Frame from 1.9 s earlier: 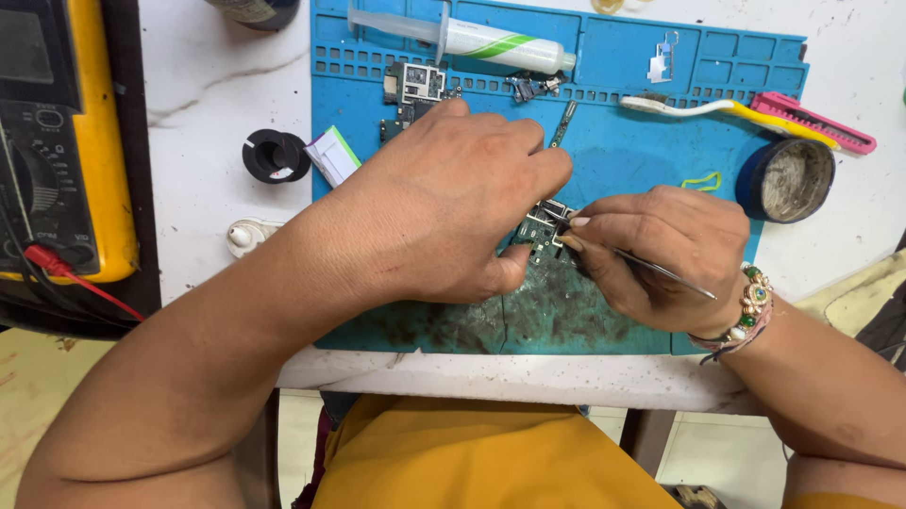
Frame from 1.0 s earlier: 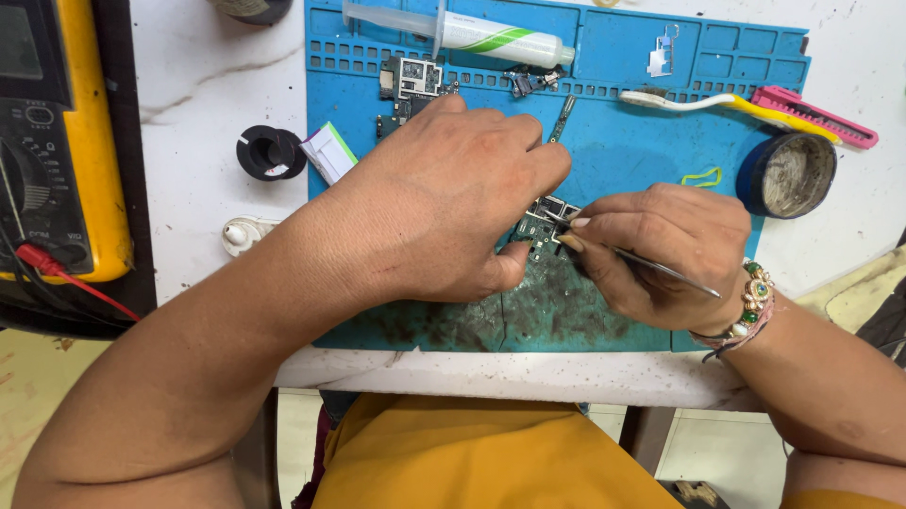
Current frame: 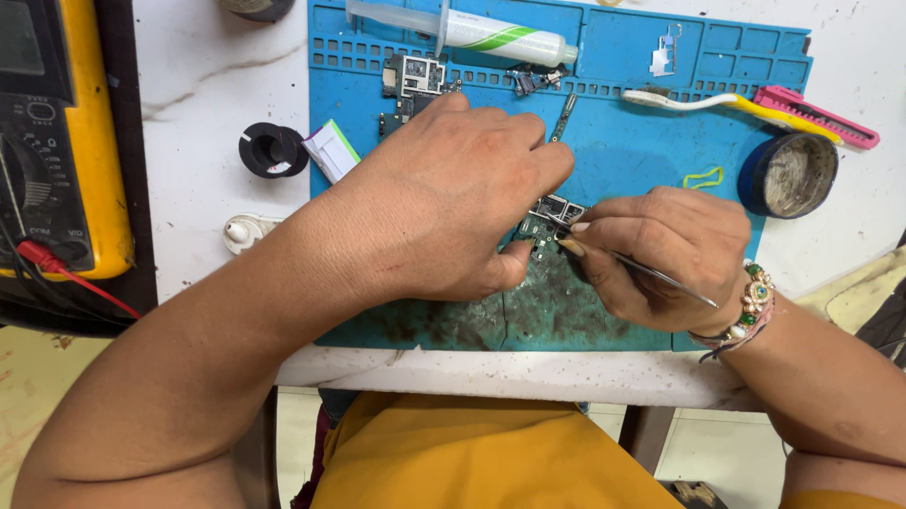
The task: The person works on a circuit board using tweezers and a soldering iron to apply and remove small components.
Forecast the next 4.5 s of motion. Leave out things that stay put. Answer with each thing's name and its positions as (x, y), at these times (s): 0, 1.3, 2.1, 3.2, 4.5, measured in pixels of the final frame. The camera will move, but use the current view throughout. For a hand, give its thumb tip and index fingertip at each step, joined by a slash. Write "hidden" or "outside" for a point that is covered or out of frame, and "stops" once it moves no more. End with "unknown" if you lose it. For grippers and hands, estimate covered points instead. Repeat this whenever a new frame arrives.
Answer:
metal curved tweezers: (628, 260) (624, 254) (675, 211) (679, 211) (685, 178)
white magnifying loupe: (249, 233) (249, 233) hidden (301, 287) (535, 231)
left hand: (514, 250)/(526, 188) (515, 251)/(526, 188) (360, 121)/(308, 102) (344, 305)/(298, 224) (525, 249)/(539, 195)
right hand: (582, 229)/(590, 228) (575, 230)/(585, 226) (602, 206)/(617, 196) (613, 205)/(624, 202) (615, 180)/(629, 174)

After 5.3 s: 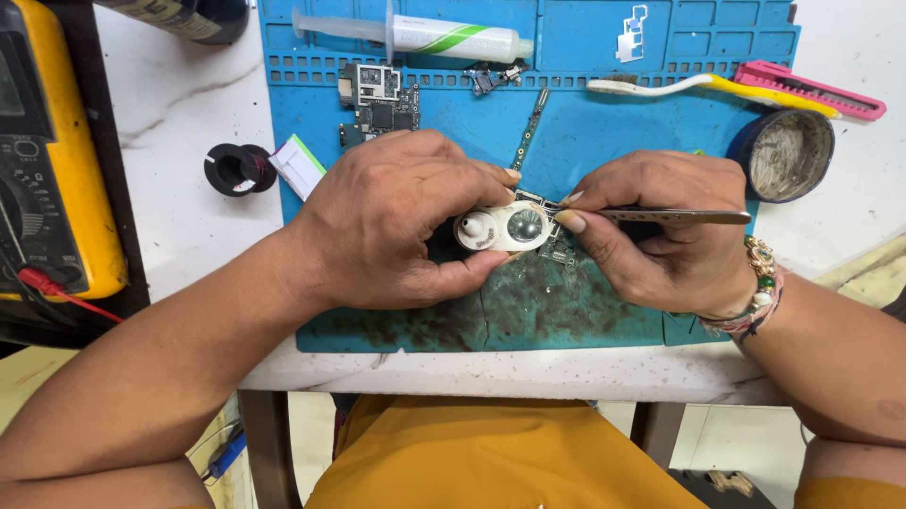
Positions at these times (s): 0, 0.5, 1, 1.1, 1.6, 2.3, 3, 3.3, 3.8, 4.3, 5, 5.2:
metal curved tweezers: (637, 215) (631, 226) (637, 211) (644, 205) (655, 213) (637, 216) (621, 225) stops
right hand: (570, 211)/(584, 202) (563, 222)/(576, 213) (573, 213)/(585, 202) (575, 205)/(585, 194) (593, 208)/(591, 200) (580, 210)/(575, 204) (564, 218)/(565, 212) (560, 222)/(562, 217) stops

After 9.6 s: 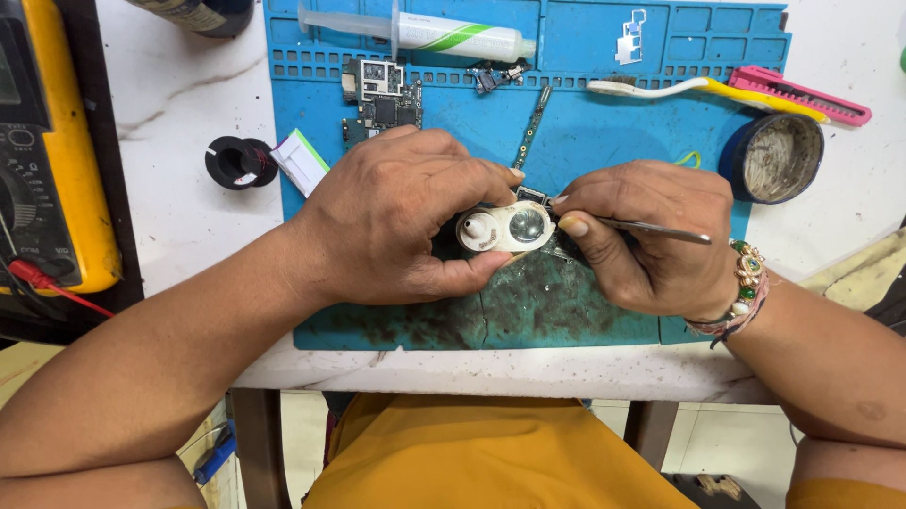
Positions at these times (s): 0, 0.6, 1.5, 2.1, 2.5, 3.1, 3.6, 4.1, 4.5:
metal curved tweezers: (623, 223) (620, 223) (620, 219) (621, 216) (627, 214) (615, 211) stops
white magnifying loupe: (505, 228) (504, 226) (503, 226) (480, 173) (474, 139) (464, 141) stops
left hand: (503, 260)/(501, 202) (503, 256)/(502, 204) (502, 258)/(500, 206) (480, 207)/(471, 157) (481, 160)/(477, 100) outside outside outside outside

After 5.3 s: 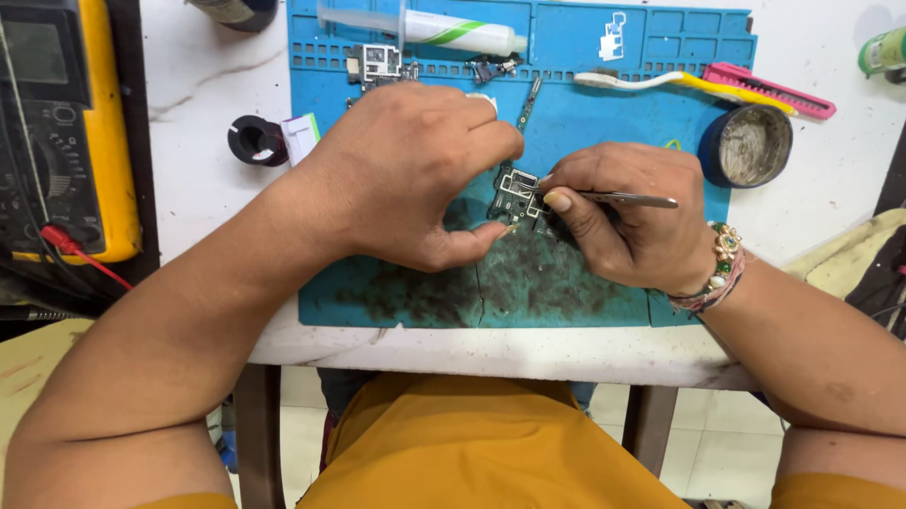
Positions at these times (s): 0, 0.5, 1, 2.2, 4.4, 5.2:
metal curved tweezers: (600, 195) (605, 194) (605, 198) (571, 192) (616, 201) (625, 201)
left hand: (496, 228)/(499, 161) (496, 233)/(479, 179) (497, 231)/(478, 177) (513, 168)/(477, 156) outside/(357, 43) (512, 139)/(532, 134)
right hand: (548, 193)/(557, 188) (555, 182)/(563, 182) (559, 187)/(564, 186) (524, 240)/(542, 179) (584, 206)/(581, 144) (583, 201)/(599, 164)

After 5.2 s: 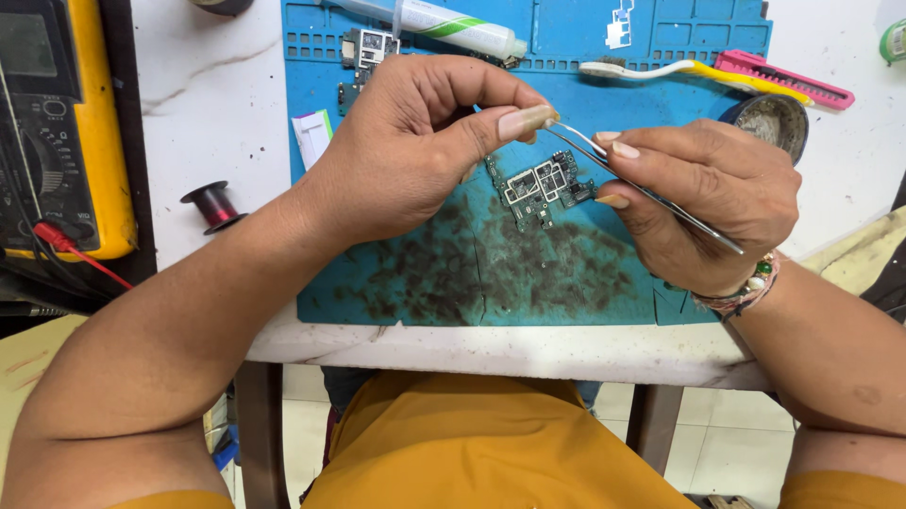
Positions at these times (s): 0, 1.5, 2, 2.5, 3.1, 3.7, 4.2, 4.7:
metal curved tweezers: (644, 188) (606, 219) (603, 220) (598, 223) (597, 225) (634, 187) (648, 176) (681, 163)
green circuit board with long narrow arm: (537, 185) (540, 180) (539, 180) (539, 179) (537, 179) (519, 182) (517, 169) (518, 179)
left hand: (525, 122)/(546, 116) (515, 221)/(496, 177) (512, 222)/(493, 179) (512, 222)/(493, 177) (510, 223)/(490, 177) (496, 224)/(457, 176) (513, 208)/(491, 157) (512, 161)/(510, 156)
right hand: (598, 188)/(617, 149) (591, 201)/(569, 197) (587, 200)/(565, 193) (584, 201)/(559, 194) (586, 205)/(557, 197) (586, 173)/(591, 165) (602, 174)/(602, 160) (631, 155)/(627, 143)

